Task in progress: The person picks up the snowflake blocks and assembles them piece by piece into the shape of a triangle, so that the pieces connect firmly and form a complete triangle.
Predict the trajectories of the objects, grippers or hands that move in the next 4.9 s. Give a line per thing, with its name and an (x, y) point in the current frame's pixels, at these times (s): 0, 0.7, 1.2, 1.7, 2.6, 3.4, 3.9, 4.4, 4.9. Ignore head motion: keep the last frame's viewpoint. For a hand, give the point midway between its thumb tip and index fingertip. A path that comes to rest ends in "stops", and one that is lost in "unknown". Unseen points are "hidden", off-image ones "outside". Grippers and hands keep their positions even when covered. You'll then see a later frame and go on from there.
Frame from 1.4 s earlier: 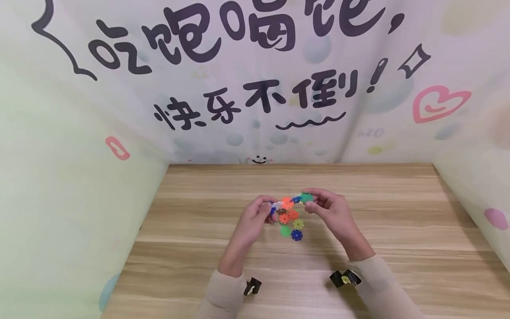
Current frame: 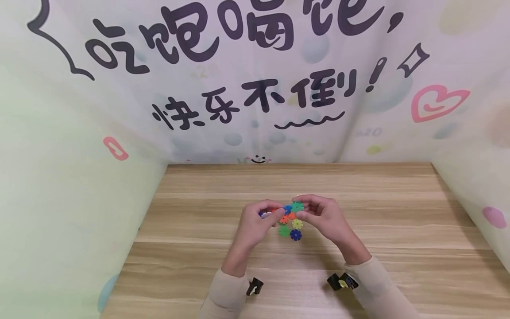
multicolored snowflake block chain: (278, 210) (277, 210) (278, 208) (283, 196) (270, 212) (275, 216) (277, 218) (279, 220) (281, 223)
orange snowflake block: (292, 215) (292, 215) (292, 215) (292, 215) (292, 215) (292, 215) (292, 214) (293, 209) (290, 202)
left hand: (283, 209) (284, 210) (282, 204) (263, 194) (257, 198) (262, 201) (265, 202) (267, 205) (272, 207)
right hand: (293, 208) (292, 208) (293, 206) (298, 200) (298, 198) (289, 211) (291, 215) (292, 209) (289, 199)

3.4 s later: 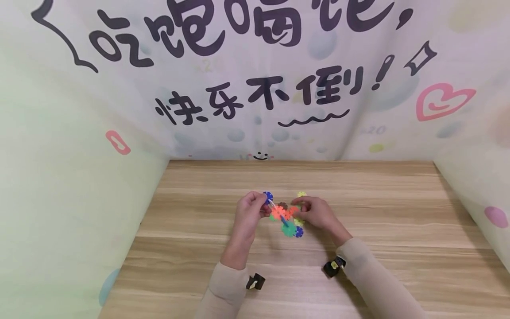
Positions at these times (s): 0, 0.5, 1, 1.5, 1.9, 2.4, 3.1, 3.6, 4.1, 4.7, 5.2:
multicolored snowflake block chain: (278, 213) (281, 215) (283, 217) (284, 221) (286, 224) (287, 223) (289, 227) (284, 221) (283, 220) (283, 220) (281, 225)
orange snowflake block: (294, 211) (296, 212) (298, 206) (295, 199) (290, 200) (288, 200) (289, 203) stops
left hand: (265, 198) (268, 199) (271, 202) (275, 205) (278, 206) (278, 206) (281, 208) (276, 203) stops
right hand: (292, 209) (294, 212) (295, 206) (292, 196) (289, 198) (287, 197) (285, 203) (290, 202) (288, 201) (285, 206) (290, 203)

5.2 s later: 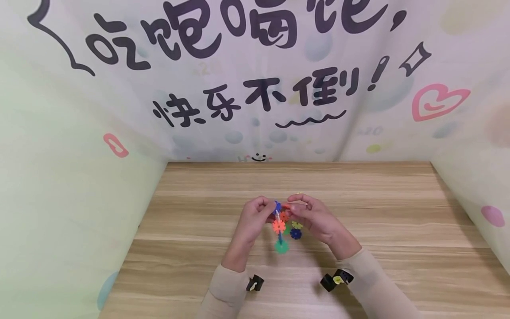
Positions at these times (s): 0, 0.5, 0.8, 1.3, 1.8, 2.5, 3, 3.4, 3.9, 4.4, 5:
multicolored snowflake block chain: (279, 226) (275, 228) (275, 229) (275, 228) (270, 222) stops
orange snowflake block: (285, 206) (284, 208) (284, 210) (283, 211) (277, 203) stops
white snowflake block: (309, 199) (309, 199) (309, 199) (309, 199) (309, 199) (309, 199) (310, 201) (310, 201) (309, 203) (301, 198) (292, 197)
right hand: (288, 204) (286, 207) (285, 207) (283, 207) (296, 195) (307, 199) (308, 201) (307, 201) (306, 200) (297, 199) (290, 198)

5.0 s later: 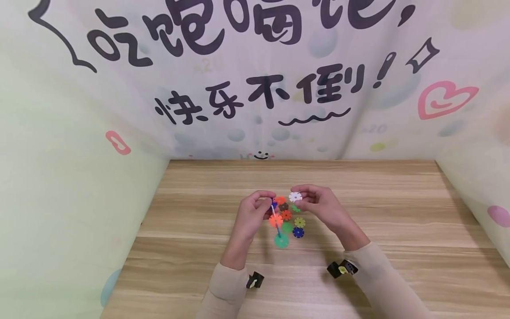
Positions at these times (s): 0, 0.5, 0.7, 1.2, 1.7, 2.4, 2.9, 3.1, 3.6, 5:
white snowflake block: (296, 197) (294, 199) (293, 199) (292, 202) (284, 196) (285, 197) (286, 198) (286, 199) (287, 199) (295, 201)
right hand: (293, 197) (291, 199) (290, 200) (288, 201) (295, 187) (303, 191) (303, 197) (304, 201) (304, 198) (305, 197)

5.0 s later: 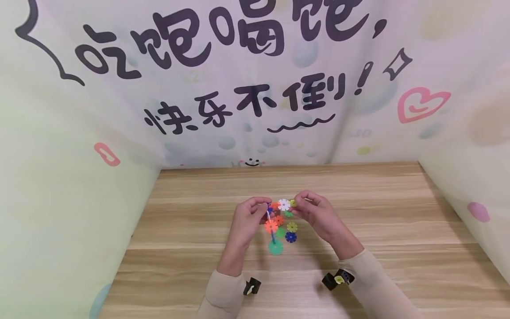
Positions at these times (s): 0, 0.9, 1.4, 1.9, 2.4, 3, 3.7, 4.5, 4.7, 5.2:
multicolored snowflake block chain: (271, 226) (271, 229) (269, 227) (268, 227) (266, 224) (263, 216) (265, 211) (269, 208) (274, 200) (279, 194)
orange snowflake block: (276, 206) (277, 208) (270, 206) (267, 205) (265, 203) (267, 196) (266, 191) (271, 191) (276, 185) (284, 178)
white snowflake block: (284, 205) (286, 208) (278, 204) (275, 203) (273, 201) (275, 195) (274, 190) (279, 189) (285, 185) (292, 177)
yellow snowflake block: (292, 203) (295, 207) (287, 200) (284, 198) (281, 196) (284, 193) (284, 187) (288, 187) (294, 184) (303, 178)
yellow snowflake block: (292, 227) (292, 227) (292, 227) (292, 227) (292, 227) (295, 225) (285, 225) (288, 223) (292, 216) (296, 213)
left hand: (268, 202) (271, 204) (263, 204) (260, 204) (257, 201) (258, 198) (258, 194) (261, 194) (268, 198) (281, 210)
right hand: (295, 200) (295, 206) (297, 195) (296, 214) (290, 225) (292, 226) (281, 223) (278, 224) (282, 218) (286, 210)

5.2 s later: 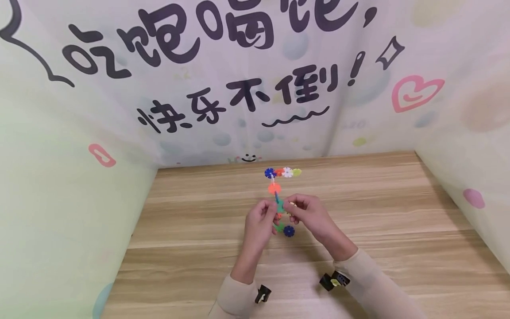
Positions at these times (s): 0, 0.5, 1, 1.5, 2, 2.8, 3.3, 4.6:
multicolored snowflake block chain: (274, 189) (272, 187) (274, 189) (275, 187) (276, 188) (278, 189) (277, 187) (262, 185)
yellow snowflake block: (292, 208) (296, 204) (291, 203) (289, 203) (289, 204) (286, 204) (283, 203) (274, 199)
left hand: (277, 205) (275, 202) (276, 203) (278, 203) (278, 204) (279, 206) (277, 202) (265, 200)
right hand: (282, 204) (291, 202) (292, 198) (290, 200) (289, 198) (287, 205) (284, 202) (287, 208)

